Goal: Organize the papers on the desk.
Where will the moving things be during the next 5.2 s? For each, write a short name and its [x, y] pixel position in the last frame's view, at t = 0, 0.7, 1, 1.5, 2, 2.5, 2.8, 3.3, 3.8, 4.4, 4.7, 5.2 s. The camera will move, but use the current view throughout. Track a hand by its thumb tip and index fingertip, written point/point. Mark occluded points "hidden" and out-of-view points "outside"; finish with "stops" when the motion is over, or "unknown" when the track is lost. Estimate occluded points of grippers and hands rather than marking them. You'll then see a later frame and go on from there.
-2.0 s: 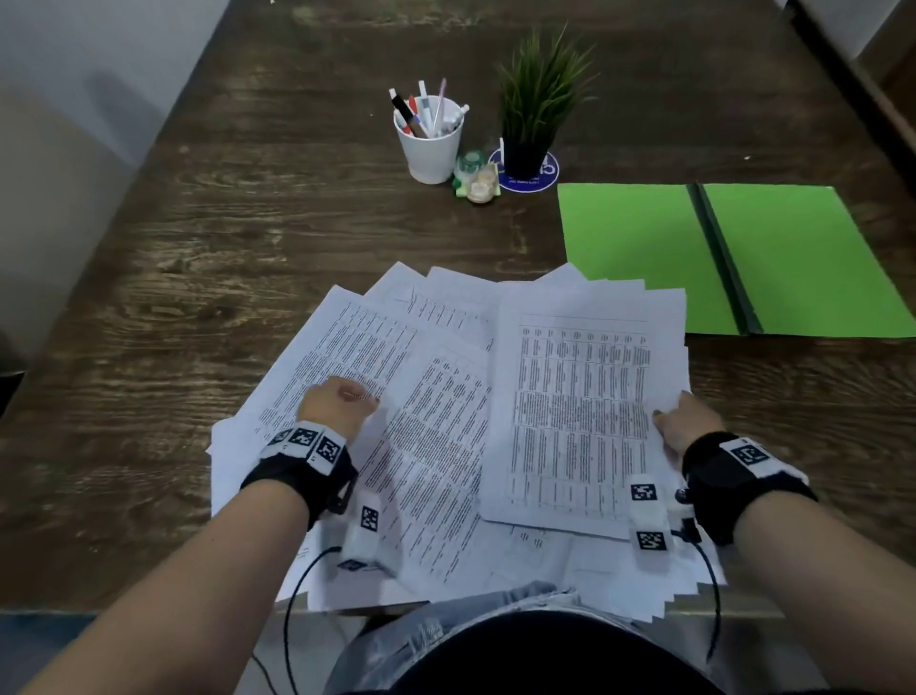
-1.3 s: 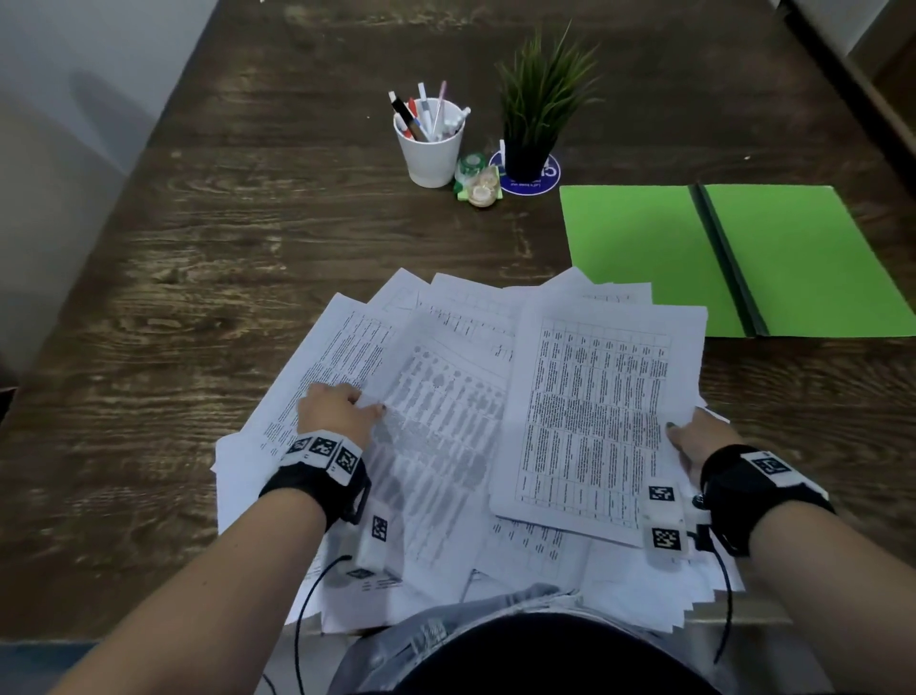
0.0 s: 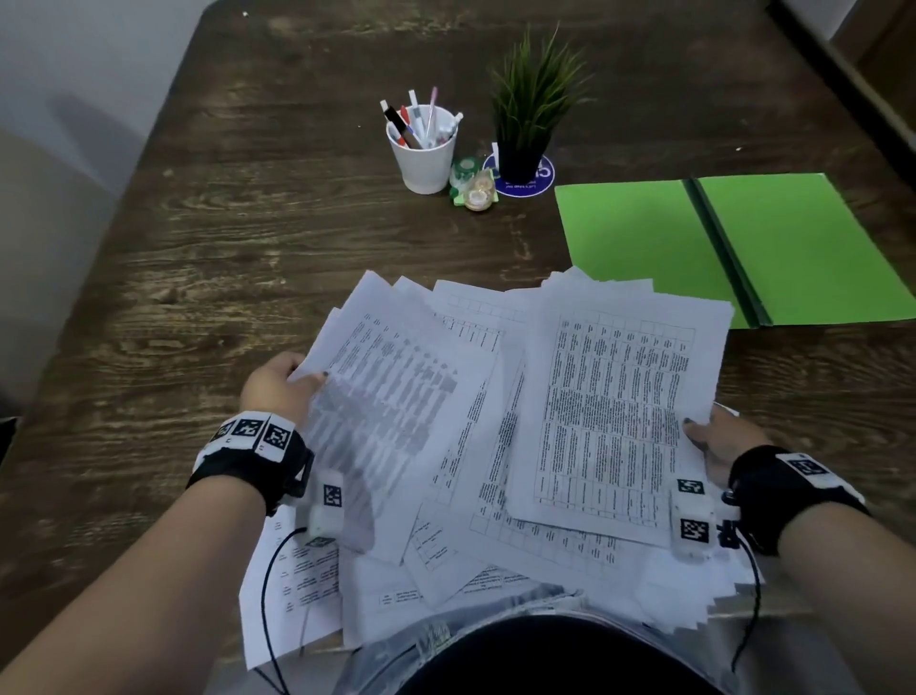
stack of printed papers: [618, 414] [619, 406] [619, 403] [622, 401] [626, 390] [611, 412] [610, 413] [608, 411] [603, 378] [526, 387] [526, 389] [628, 394]
printed table sheets: [386, 408] [466, 423] [490, 426] [525, 390] [481, 416] [451, 436] [445, 439] [428, 410] [430, 301] [512, 382] [523, 383] hidden
left hand: [321, 369]/[318, 373] [416, 396]/[409, 405] [465, 413]/[463, 424] [524, 416]/[532, 422] [424, 395]/[389, 383] [368, 405]/[366, 408] [354, 410]/[354, 411] [353, 389]/[350, 393] [322, 282]/[334, 260] [418, 346]/[397, 324] [441, 365]/[427, 357] [503, 432]/[497, 415]
right hand: [649, 406]/[674, 410] [683, 425]/[667, 402] [685, 425]/[669, 403] [687, 424]/[669, 400] [694, 407]/[677, 385] [681, 409]/[669, 398] [683, 410]/[674, 404] [678, 409]/[679, 405] [654, 374]/[651, 367] [600, 387]/[587, 376] [612, 363]/[605, 378] [706, 403]/[704, 399]

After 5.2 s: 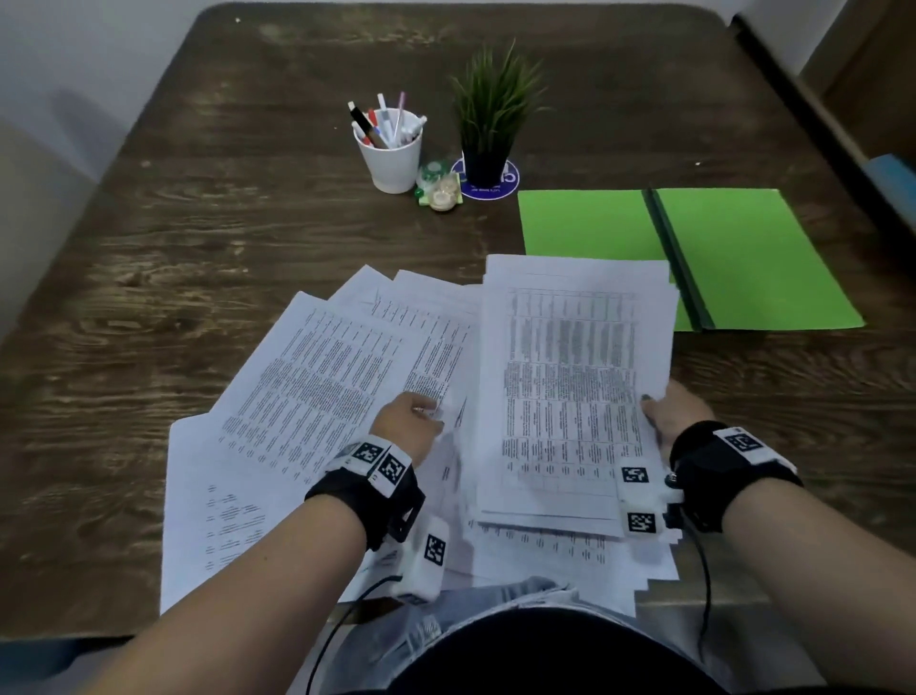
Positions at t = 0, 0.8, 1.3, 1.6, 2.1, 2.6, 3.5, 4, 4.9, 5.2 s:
stack of printed papers: [572, 390] [573, 397] [539, 398] [530, 406] [530, 406] [533, 405] [482, 384] [481, 384] [546, 395] [547, 397]
printed table sheets: [315, 394] [315, 394] [349, 414] [323, 397] [334, 396] [323, 381] [465, 376] [475, 376] hidden hidden
printed table sheets: hidden hidden hidden hidden hidden hidden [326, 333] [326, 333] [388, 354] [390, 355]
left hand: [439, 418]/[437, 402] [458, 412]/[452, 411] [261, 382]/[262, 373] [237, 353]/[236, 352] [281, 369]/[263, 337] [262, 341]/[259, 339] [391, 351]/[386, 348] [393, 359]/[379, 338] [364, 361]/[329, 334] [363, 365]/[324, 334]
right hand: [643, 400]/[644, 397] [639, 405]/[640, 400] [605, 403]/[615, 397] [597, 409]/[611, 406] [597, 408]/[604, 406] [597, 404]/[608, 403] [559, 387]/[553, 380] [561, 363]/[560, 385] [615, 396]/[622, 402] [616, 397]/[623, 404]

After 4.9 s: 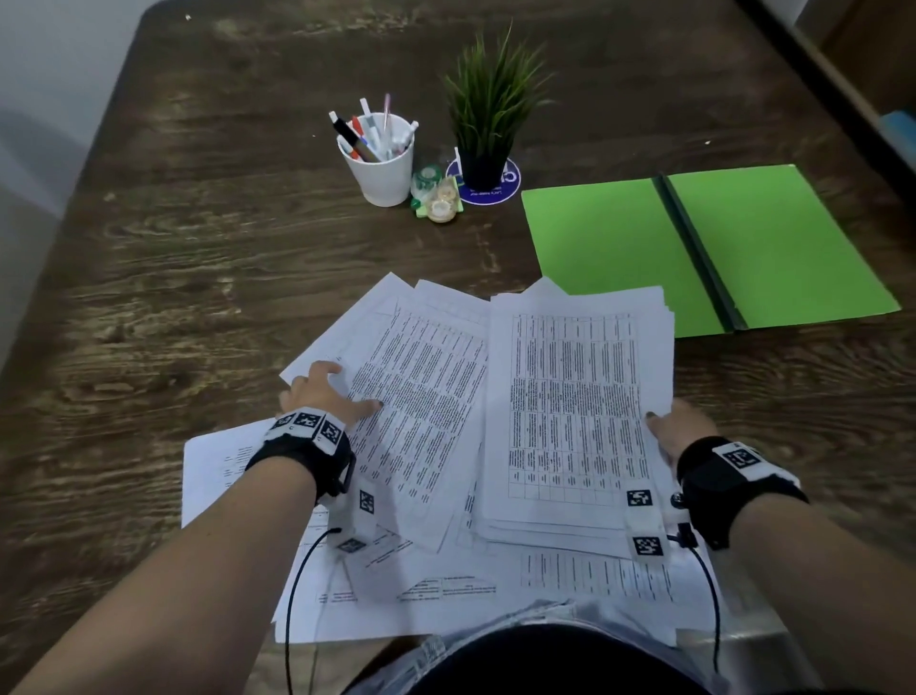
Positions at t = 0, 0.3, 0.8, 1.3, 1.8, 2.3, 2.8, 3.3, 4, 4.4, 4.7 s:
stack of printed papers: [575, 416] [577, 417] [593, 394] [585, 403] [584, 408] stops
printed table sheets: [415, 408] [417, 409] [425, 397] [445, 389] [445, 388] [449, 397] [435, 396] [453, 408] [394, 355] [323, 285] [285, 237]
left hand: [382, 403]/[339, 374] [380, 407]/[334, 375] [357, 370]/[348, 368] [414, 378]/[370, 344] [405, 376]/[375, 336] [403, 366]/[403, 343] [380, 367]/[357, 342] [405, 391]/[430, 364] [315, 343]/[316, 343] [246, 291]/[244, 278] [200, 221]/[181, 191]

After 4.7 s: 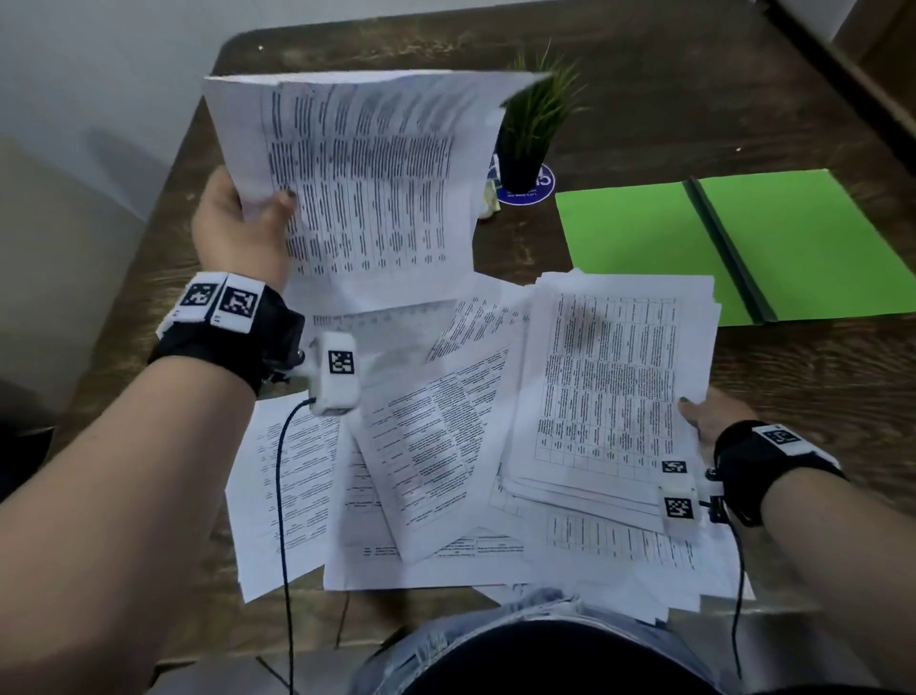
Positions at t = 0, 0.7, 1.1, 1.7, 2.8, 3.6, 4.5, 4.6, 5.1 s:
stack of printed papers: [613, 398] [591, 394] [544, 431] [518, 419] [607, 418] [605, 421] [627, 404] [627, 404] [616, 419]
printed table sheets: [365, 193] [490, 311] [500, 412] [503, 397] hidden hidden hidden hidden hidden
printed table sheets: [437, 437] [437, 437] [437, 437] [437, 437] [437, 437] [456, 427] [462, 346] [500, 378] [558, 366]
left hand: [289, 192]/[276, 167] [422, 317]/[417, 319] [424, 374]/[417, 373] [436, 370]/[407, 339] [383, 416]/[371, 400] [435, 407]/[416, 387] [356, 331]/[356, 325] [399, 355]/[400, 352] [517, 412]/[491, 392]
right hand: [678, 399]/[687, 400] [626, 385]/[626, 379] [612, 430]/[608, 415] [591, 421]/[586, 414] [677, 428]/[682, 410] [642, 410]/[689, 417] [692, 432]/[685, 418] [698, 430]/[686, 420] [692, 434]/[675, 417]

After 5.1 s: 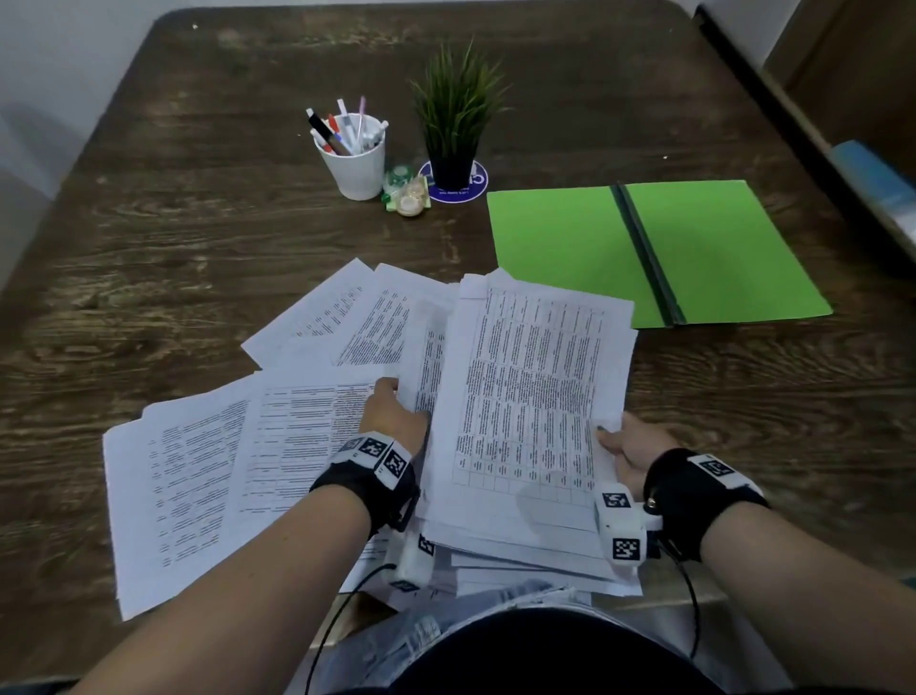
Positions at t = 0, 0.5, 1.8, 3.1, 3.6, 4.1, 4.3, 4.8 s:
stack of printed papers: [531, 418] [527, 423] [435, 414] [552, 414] [551, 417] [564, 410] [574, 400] [592, 394]
printed table sheets: [425, 365] [409, 387] [424, 411] hidden hidden hidden hidden hidden
printed table sheets: [301, 437] [301, 437] [301, 437] [301, 437] [377, 439] [334, 425] [313, 373] [431, 411]
left hand: [427, 412]/[404, 392] [387, 394]/[365, 403] [343, 380]/[327, 360] [387, 391]/[372, 365] [392, 413]/[376, 384] [314, 365]/[311, 349] [278, 305]/[276, 309] [384, 355]/[372, 354]
right hand: [599, 434]/[587, 417] [597, 437]/[584, 417] [511, 409]/[502, 400] [614, 424]/[622, 410] [618, 422]/[622, 411] [604, 409]/[618, 401] [630, 418]/[623, 400] [647, 424]/[633, 404]

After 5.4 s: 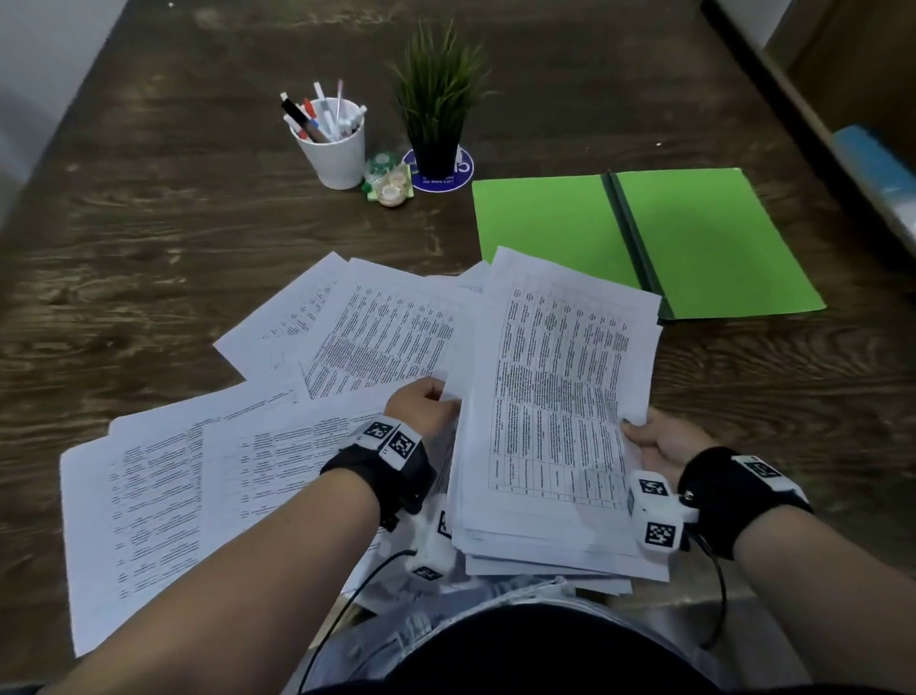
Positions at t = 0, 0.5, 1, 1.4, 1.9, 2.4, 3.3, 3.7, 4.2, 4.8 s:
stack of printed papers: [558, 406] [560, 404] [521, 407] [508, 411] [504, 418] [498, 422] [414, 390] [410, 410] [486, 414] [524, 425]
printed table sheets: [458, 373] [420, 410] [345, 410] [311, 385] [344, 410] [350, 392] [367, 381] [404, 403] hidden hidden
left hand: [459, 401]/[459, 401] [390, 361]/[387, 358] [288, 345]/[280, 370] [220, 358]/[222, 363] [305, 398]/[271, 392] [308, 366]/[290, 372] [296, 337]/[288, 319] [324, 357]/[314, 344] [316, 390]/[329, 370] [347, 436]/[345, 393]
right hand: [616, 426]/[603, 405] [608, 421]/[604, 406] [564, 412]/[569, 396] [560, 419]/[558, 407] [565, 425]/[560, 404] [560, 421]/[557, 401] [496, 384]/[494, 372] [506, 363]/[491, 382] [549, 414]/[554, 392] [579, 422]/[594, 420]

